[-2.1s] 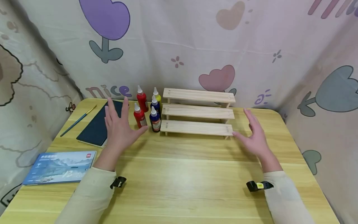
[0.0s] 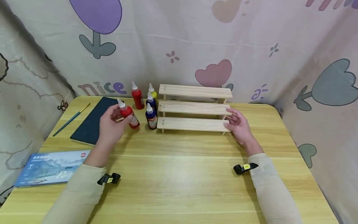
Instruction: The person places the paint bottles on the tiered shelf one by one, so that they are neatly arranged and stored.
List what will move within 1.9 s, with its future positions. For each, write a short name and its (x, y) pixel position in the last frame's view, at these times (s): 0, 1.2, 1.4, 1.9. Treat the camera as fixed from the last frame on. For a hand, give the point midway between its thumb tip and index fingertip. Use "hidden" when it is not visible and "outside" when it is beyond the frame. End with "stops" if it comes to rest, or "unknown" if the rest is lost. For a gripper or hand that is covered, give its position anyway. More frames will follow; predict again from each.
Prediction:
red paint bottle: (129, 116) (131, 82) (134, 76) (156, 67)
left hand: (122, 109) (123, 74) (127, 68) (150, 57)

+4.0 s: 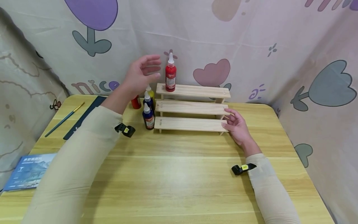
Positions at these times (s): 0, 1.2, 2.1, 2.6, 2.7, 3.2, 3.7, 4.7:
left hand: (156, 64) (139, 98) (144, 110) (143, 111) (144, 111) (143, 110) (140, 109) (145, 105)

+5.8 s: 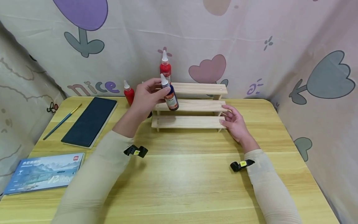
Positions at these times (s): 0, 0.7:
blue paint bottle: (170, 96) (195, 79)
left hand: (165, 83) (195, 66)

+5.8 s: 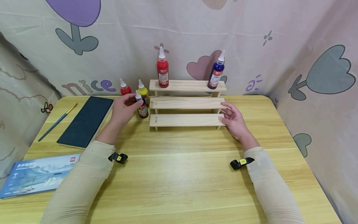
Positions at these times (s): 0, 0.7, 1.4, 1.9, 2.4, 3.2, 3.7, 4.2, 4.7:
blue paint bottle: (142, 107) (139, 107) (136, 102) (139, 93) (148, 90) (161, 91) stops
left hand: (135, 97) (131, 97) (126, 91) (128, 82) (138, 77) (157, 79) (159, 81) (159, 82) (142, 82)

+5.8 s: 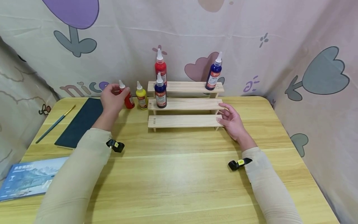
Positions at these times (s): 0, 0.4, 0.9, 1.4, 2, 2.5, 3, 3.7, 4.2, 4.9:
red paint bottle: (127, 97) (127, 99) (127, 99) (127, 103) (130, 106) (142, 112) (175, 106) (203, 96) (211, 94) (213, 95)
left hand: (119, 86) (118, 87) (119, 89) (117, 92) (121, 95) (136, 101) (171, 96) (203, 85) (213, 84) (216, 84)

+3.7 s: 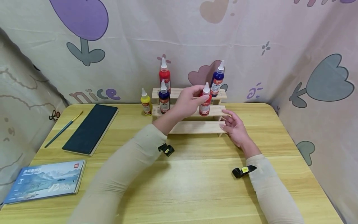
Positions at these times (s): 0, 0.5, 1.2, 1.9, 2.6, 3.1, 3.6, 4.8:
red paint bottle: (205, 102) (213, 100) stops
left hand: (206, 92) (216, 90) (218, 90) (213, 94) (172, 122) (141, 112) (135, 102) (141, 96)

